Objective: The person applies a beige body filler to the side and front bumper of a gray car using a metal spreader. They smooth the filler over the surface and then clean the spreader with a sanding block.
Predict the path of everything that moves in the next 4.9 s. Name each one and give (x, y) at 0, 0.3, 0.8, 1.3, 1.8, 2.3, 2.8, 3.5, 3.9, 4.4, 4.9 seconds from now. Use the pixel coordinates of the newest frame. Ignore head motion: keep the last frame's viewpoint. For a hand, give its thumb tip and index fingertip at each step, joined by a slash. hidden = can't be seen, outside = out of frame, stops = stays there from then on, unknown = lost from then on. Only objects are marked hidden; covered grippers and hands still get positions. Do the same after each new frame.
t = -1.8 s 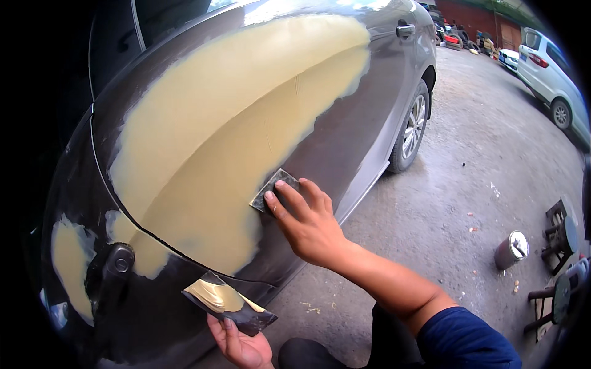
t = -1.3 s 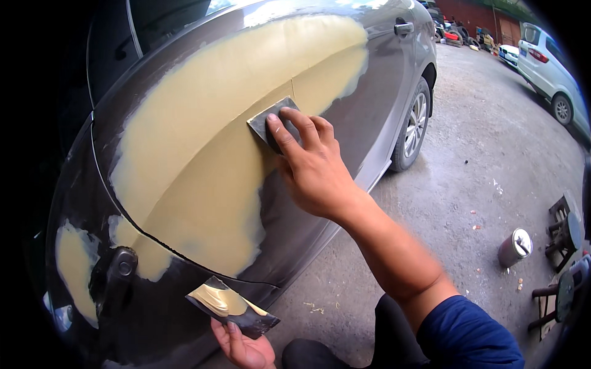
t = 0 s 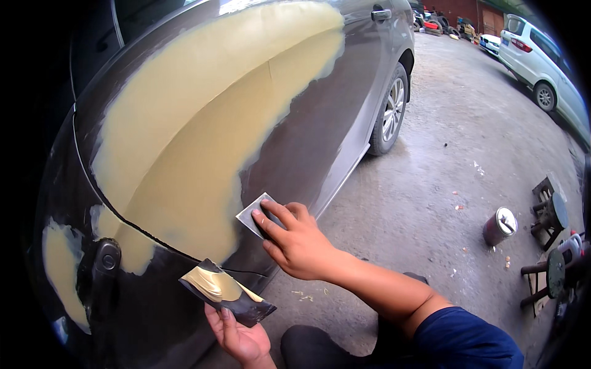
small metal spreader: (260, 216) (294, 270) (328, 260) (337, 203) (326, 196) (324, 203) (297, 77) (282, 81) (280, 116) (296, 93) (276, 120)
metal plate with beige filler: (226, 292) (244, 272) (254, 253) (300, 246) (318, 245) (289, 222) (272, 264) (271, 265) (272, 266) (273, 267) (272, 271)
left hand: (223, 311)/(212, 287) (238, 292)/(227, 267) (271, 287)/(245, 258) (301, 282)/(292, 265) (313, 260)/(297, 240) (305, 251)/(277, 232) (276, 282)/(252, 265) (274, 284)/(253, 266) unknown
right hand: (269, 247)/(257, 214) (316, 293)/(294, 273) (339, 259)/(324, 244) (350, 206)/(325, 184) (357, 203)/(333, 197) (349, 222)/(331, 205) (306, 110)/(296, 75) (295, 114)/(278, 79) (300, 147)/(278, 117) (306, 131)/(293, 93) (297, 151)/(274, 121)

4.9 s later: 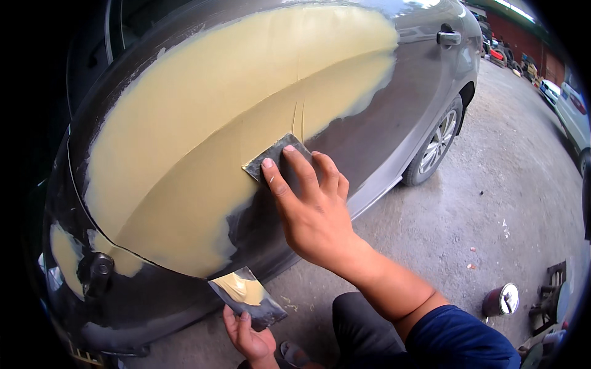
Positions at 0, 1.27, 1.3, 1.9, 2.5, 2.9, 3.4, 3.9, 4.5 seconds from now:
small metal spreader: (277, 161) (291, 270) (288, 295) (303, 264) (317, 248) (347, 104) (326, 90) (323, 123) (357, 81)
metal plate with beige filler: (247, 299) (259, 291) (252, 287) (246, 274) (247, 270) (259, 288) (260, 292) (260, 288) hidden
left hand: (245, 316)/(232, 292) (256, 310)/(240, 280) (256, 308)/(240, 277) (253, 302)/(232, 276) (262, 312)/(233, 283) (266, 316)/(243, 285) stops
right hand: (295, 201)/(272, 165) (317, 298)/(294, 267) (318, 305)/(294, 277) (327, 288)/(306, 275) (329, 272)/(314, 257) (343, 143)/(344, 105) (325, 125)/(321, 89) (331, 157)/(318, 124) (356, 118)/(356, 81)

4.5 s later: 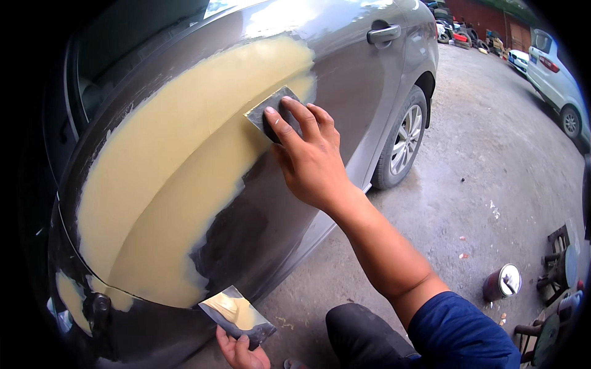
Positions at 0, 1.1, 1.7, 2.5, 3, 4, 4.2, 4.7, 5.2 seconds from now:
small metal spreader: (274, 114) (272, 128) (274, 301) (242, 139) (265, 194) (294, 114) (284, 117) (270, 298) (273, 272)
metal plate with beige filler: hidden (243, 314) (234, 292) (227, 315) (233, 312) (237, 314) (238, 315) (241, 296) (227, 286)
right hand: (282, 149)/(271, 116) (282, 156)/(268, 127) (306, 316)/(278, 298) (259, 174)/(238, 138) (283, 217)/(261, 192) (298, 148)/(294, 111) (292, 150)/(284, 116) (307, 310)/(278, 288) (298, 295)/(275, 282)

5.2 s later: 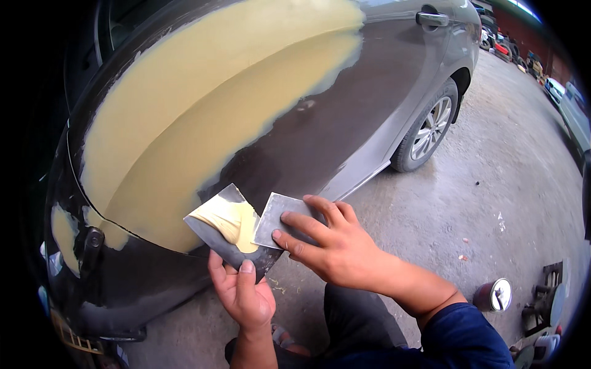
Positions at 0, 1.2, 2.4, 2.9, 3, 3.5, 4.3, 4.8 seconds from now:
small metal spreader: (284, 222) (349, 46) (352, 54) (352, 60) (354, 70) (338, 57) (303, 208) (377, 36)
metal plate with beige filler: (232, 231) (230, 260) (230, 257) (237, 256) (240, 254) (236, 258) (230, 242) (223, 255)
left hand: (247, 267)/(221, 232) (236, 287)/(214, 258) (236, 284)/(216, 256) (242, 283)/(222, 252) (245, 282)/(225, 250) (242, 285)/(220, 254) (230, 272)/(213, 233) (221, 282)/(205, 249)
right hand: (305, 252)/(285, 234) (347, 74)/(347, 46) (351, 79)/(350, 52) (351, 87)/(350, 60) (355, 96)/(352, 70) (338, 83)/(337, 55) (322, 228)/(310, 206) (369, 53)/(377, 33)

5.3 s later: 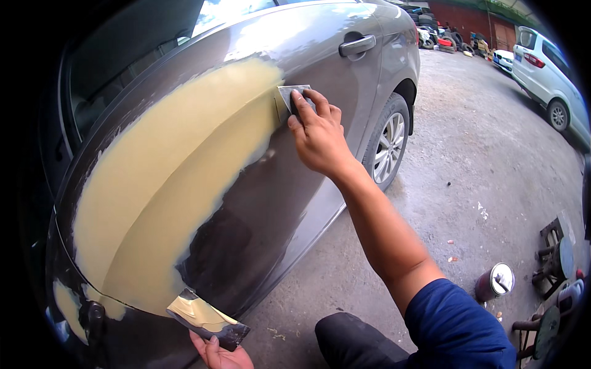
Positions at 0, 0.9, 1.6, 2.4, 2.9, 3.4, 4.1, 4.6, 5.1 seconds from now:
small metal spreader: (295, 100) (269, 168) (267, 216) (284, 341) (248, 325) hidden hidden hidden hidden
metal plate with beige filler: (208, 319) hidden (227, 313) (215, 327) (166, 345) hidden hidden hidden hidden
right hand: (291, 123)/(296, 96) (278, 188)/(267, 164) (283, 243)/(269, 219) (292, 337)/(279, 330) (251, 323)/(247, 315) unknown

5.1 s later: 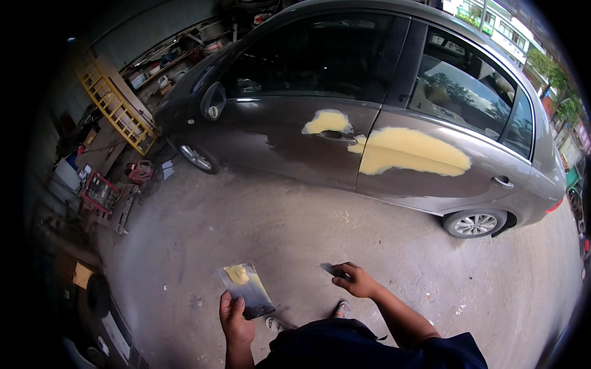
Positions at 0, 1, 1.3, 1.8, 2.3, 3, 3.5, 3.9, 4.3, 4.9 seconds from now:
small metal spreader: (332, 270) (159, 243) (116, 224) (108, 203) (127, 176) (128, 150) (139, 136) (142, 119) (146, 116) (138, 120)
metal plate with beige filler: (246, 290) (125, 266) (111, 245) (96, 217) (100, 198) (102, 167) (113, 140) (123, 121) (142, 103) (148, 98)
left hand: (240, 299)/(237, 284) (125, 273)/(121, 267) (112, 251)/(108, 247) (97, 224)/(94, 221) (98, 200)/(98, 199) (100, 169)/(101, 168) (111, 142)/(112, 140) (121, 122)/(122, 120) (140, 104)/(142, 102) (147, 98)/(149, 96)
right hand: (335, 280)/(334, 269) (163, 250)/(160, 242) (121, 231)/(115, 224) (110, 208)/(108, 204) (126, 177)/(128, 177) (126, 151)/(129, 151) (137, 137)/(140, 137) (140, 119)/(143, 120) (144, 116)/(147, 117) (136, 119)/(139, 121)

